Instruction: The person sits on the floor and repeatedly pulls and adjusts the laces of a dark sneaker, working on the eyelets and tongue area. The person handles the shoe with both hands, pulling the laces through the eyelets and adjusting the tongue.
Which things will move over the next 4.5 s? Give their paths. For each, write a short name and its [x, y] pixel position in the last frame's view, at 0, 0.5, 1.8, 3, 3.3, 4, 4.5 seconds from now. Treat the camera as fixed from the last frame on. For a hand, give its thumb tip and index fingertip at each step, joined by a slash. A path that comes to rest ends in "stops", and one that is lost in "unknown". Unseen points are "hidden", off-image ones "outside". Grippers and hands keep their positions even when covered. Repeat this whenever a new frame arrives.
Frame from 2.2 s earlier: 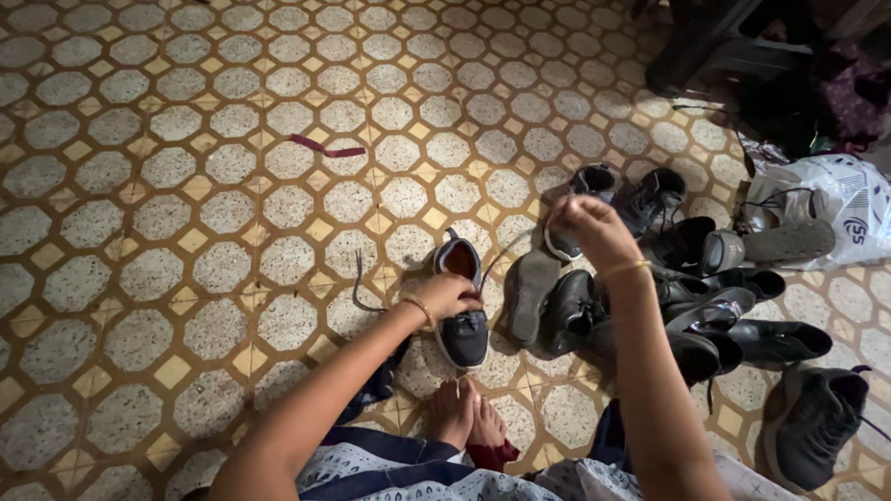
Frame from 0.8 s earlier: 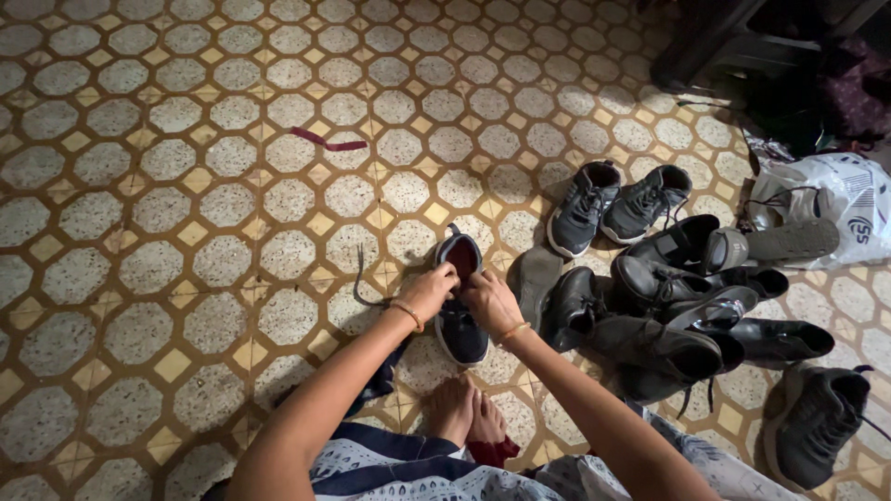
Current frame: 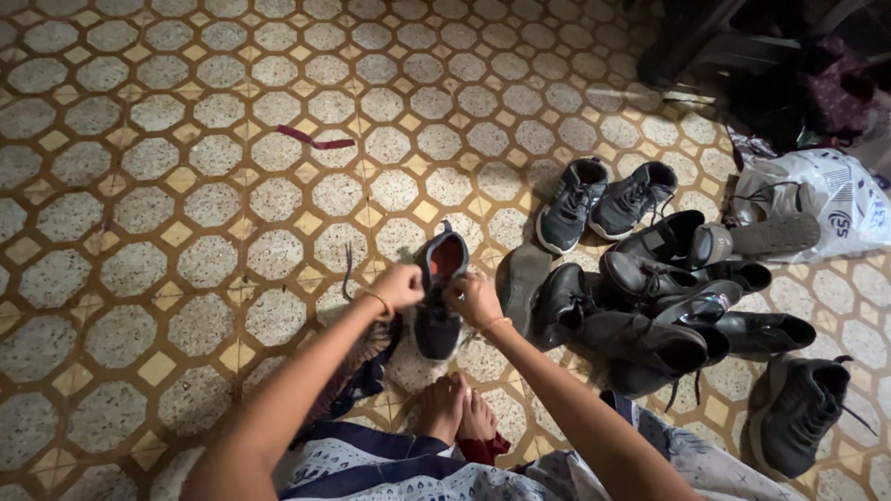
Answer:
dark sneaker with orange insole: [440, 295] [434, 300] [444, 308] [446, 314] [443, 313] [450, 307] [451, 306]
dark gray shoelace: [434, 295] [431, 295] [386, 281] [443, 287] [446, 289] [449, 301] [452, 302]
left hand: [420, 291]/[415, 286] [432, 285]/[423, 284] [349, 247]/[340, 253] [439, 290]/[433, 285] [456, 289]/[451, 268] [451, 294]/[447, 288] [448, 304]/[448, 306]
right hand: [446, 293]/[450, 288] [439, 286]/[448, 281] [446, 302]/[453, 298] [457, 271]/[450, 271] [449, 279]/[451, 281] [463, 299]/[455, 290] [466, 303]/[462, 298]

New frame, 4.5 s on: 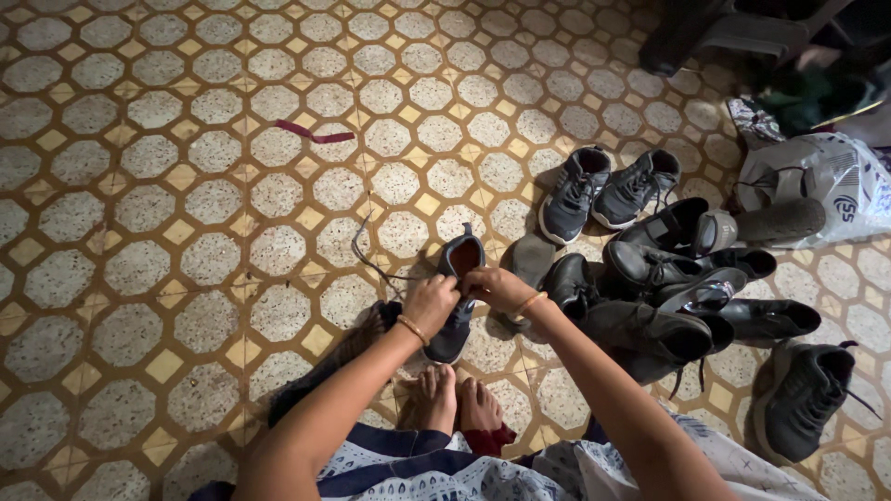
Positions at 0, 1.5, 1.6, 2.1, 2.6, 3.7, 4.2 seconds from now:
dark gray shoelace: [455, 295] [478, 307] [483, 309] [503, 294] [522, 293] [458, 309] [457, 310]
left hand: [452, 297]/[452, 299] [476, 288]/[470, 279] [470, 293]/[463, 289] [463, 295]/[458, 292] [461, 301]/[455, 297] [442, 303]/[450, 289] [457, 304]/[448, 292]
right hand: [470, 296]/[466, 290] [489, 306]/[489, 304] [507, 303]/[506, 302] [625, 243]/[609, 240] [614, 237]/[610, 238] [465, 302]/[468, 297] [467, 299]/[468, 294]

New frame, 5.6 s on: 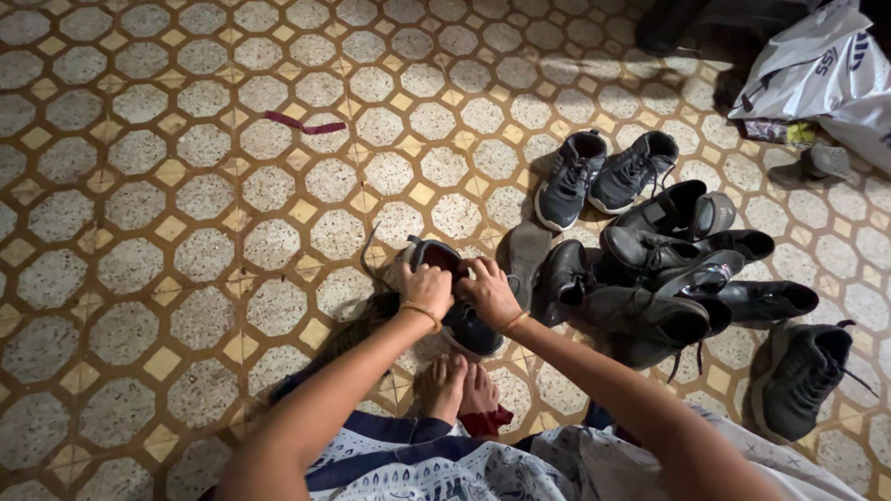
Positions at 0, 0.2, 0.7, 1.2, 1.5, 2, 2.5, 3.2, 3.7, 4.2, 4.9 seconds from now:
dark gray shoelace: [458, 298] [459, 299] [458, 298] [460, 294] [458, 296] [451, 298] [450, 307] [447, 307] [440, 307] [442, 305] [407, 309]
left hand: [449, 295]/[445, 291] [454, 302]/[447, 292] [451, 294]/[449, 295] [462, 278]/[453, 268] [447, 298]/[449, 286] [446, 301]/[449, 287] [432, 301]/[442, 291] [437, 302]/[438, 293] [440, 310]/[425, 296] [442, 310]/[435, 308] [361, 263]/[358, 276]
right hand: [462, 297]/[459, 292] [464, 297]/[459, 288] [466, 297]/[463, 283] [463, 285]/[459, 275] [462, 261]/[452, 268] [466, 258]/[454, 273] [455, 303]/[454, 298] [452, 305]/[447, 303] [451, 307]/[447, 303] [446, 301]/[457, 301] [451, 291]/[433, 281]

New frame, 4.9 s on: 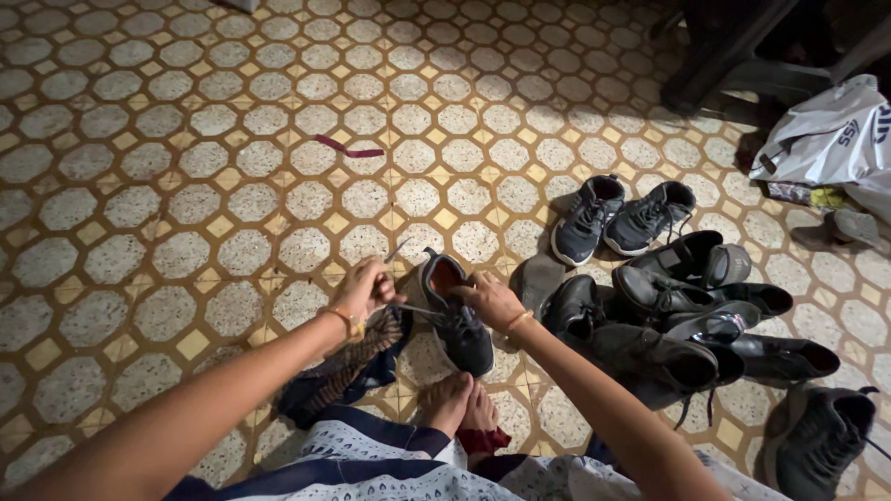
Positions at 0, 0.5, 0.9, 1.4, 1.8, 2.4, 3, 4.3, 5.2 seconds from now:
dark gray shoelace: [423, 312] [430, 314] [415, 309] [416, 292] [428, 302] [461, 295] [462, 302] [462, 309] [462, 312]
left hand: [386, 264]/[381, 276] [411, 307]/[393, 307] [378, 310]/[358, 315] [396, 265]/[384, 275] [425, 293]/[422, 294] [473, 259]/[483, 247] [462, 285]/[464, 284] [450, 314]/[454, 312] [452, 307]/[454, 308]
right hand: [467, 302]/[451, 291] [459, 310]/[459, 299] [460, 305]/[457, 295] [449, 323]/[442, 319] [439, 316]/[443, 313] [471, 268]/[474, 281] [473, 300]/[468, 293] [479, 306]/[473, 303] [478, 309]/[475, 302]

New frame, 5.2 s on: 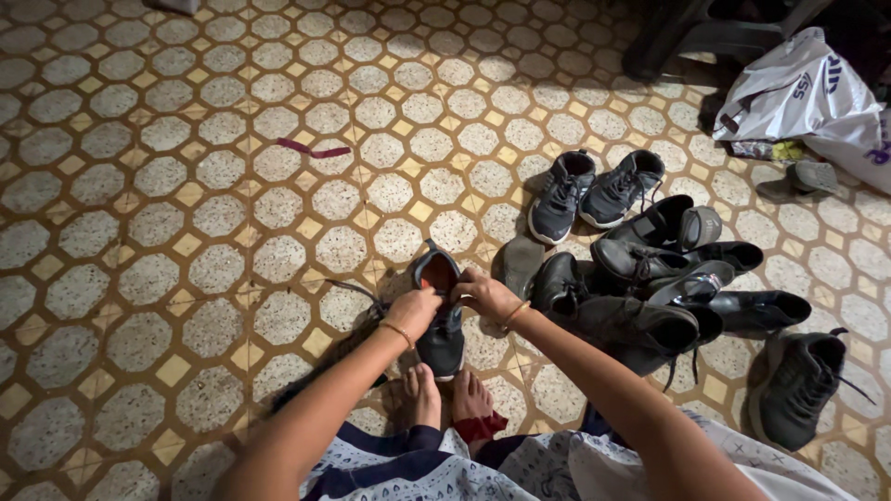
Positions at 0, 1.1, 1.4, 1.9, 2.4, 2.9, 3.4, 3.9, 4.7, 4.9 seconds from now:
left hand: [432, 305]/[434, 306] [431, 313]/[430, 311] [432, 316]/[428, 310] [438, 319]/[431, 312] [435, 318]/[430, 311] [436, 320]/[431, 313] [418, 293]/[414, 293] [410, 309]/[407, 290] [407, 315]/[390, 312] [450, 289]/[448, 285]
right hand: [458, 305]/[454, 299] [448, 312]/[446, 309] [446, 314]/[445, 307] [450, 312]/[449, 311] [447, 318]/[445, 300] [443, 318]/[436, 308] [533, 272]/[540, 279] [529, 238]/[532, 246] [536, 254]/[534, 254] [486, 292]/[482, 293]

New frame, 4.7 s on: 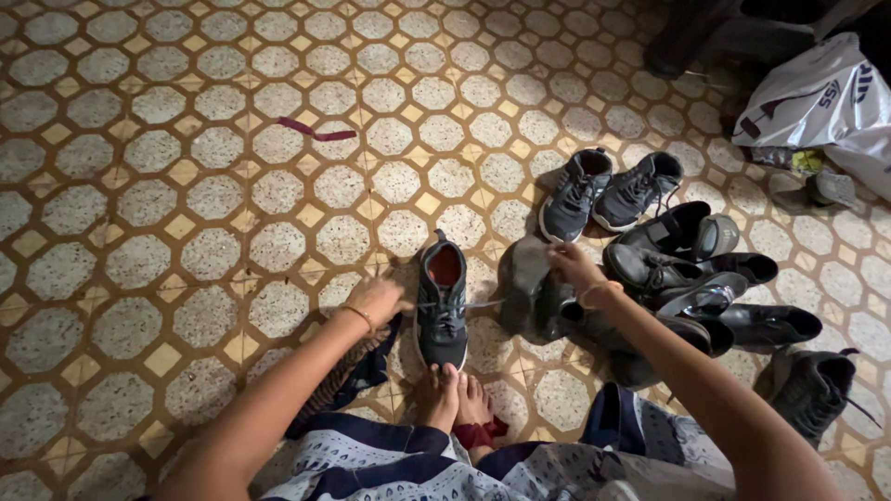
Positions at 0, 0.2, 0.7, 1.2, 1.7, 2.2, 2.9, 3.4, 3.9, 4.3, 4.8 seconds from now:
dark gray shoelace: [457, 306] [454, 304] [447, 313] [450, 301] [460, 300] [460, 300] [463, 297] [464, 296] [469, 298] [463, 295] [485, 279]
left hand: [413, 305]/[395, 301] [458, 282]/[456, 277] [440, 255]/[452, 261] [451, 281]/[447, 280] [453, 289]/[453, 289] [454, 288]/[455, 290] [456, 287]/[459, 288] [466, 285]/[460, 261] [461, 281]/[456, 272] [461, 281]/[458, 269] [462, 286]/[453, 279]
right hand: [546, 250]/[544, 249] [494, 286]/[490, 287] [456, 335]/[452, 340] [450, 295]/[467, 295] [467, 295]/[468, 298] [467, 296]/[469, 300] [466, 297]/[472, 298] [465, 292]/[471, 298] [474, 292]/[474, 294] [463, 295]/[463, 292] [544, 254]/[536, 247]

